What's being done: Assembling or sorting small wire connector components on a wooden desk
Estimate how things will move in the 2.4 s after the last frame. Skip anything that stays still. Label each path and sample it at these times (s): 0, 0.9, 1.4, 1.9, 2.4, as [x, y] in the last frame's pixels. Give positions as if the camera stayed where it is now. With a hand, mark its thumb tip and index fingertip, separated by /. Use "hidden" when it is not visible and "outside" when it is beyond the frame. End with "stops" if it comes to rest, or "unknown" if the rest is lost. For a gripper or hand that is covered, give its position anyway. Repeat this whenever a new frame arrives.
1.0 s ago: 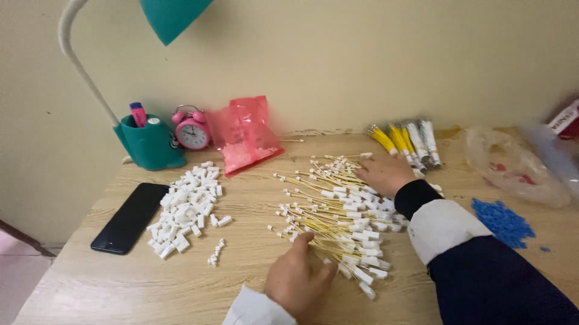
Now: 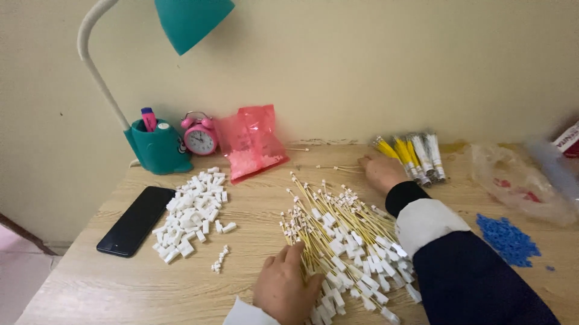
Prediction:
bunch of yellow wires with white connectors: [346, 248] [361, 257] [361, 286] [354, 287] [351, 292]
small blue plastic piece: [550, 268] [550, 268] [550, 268] [550, 268] [537, 264]
left hand: [321, 275]/[300, 242] [343, 244]/[314, 235] [381, 258]/[369, 227] [322, 228]/[324, 205] [329, 204]/[332, 188]
right hand: [366, 168]/[360, 164] [385, 253]/[393, 267] outside [562, 268]/[555, 258] [548, 268]/[550, 267]

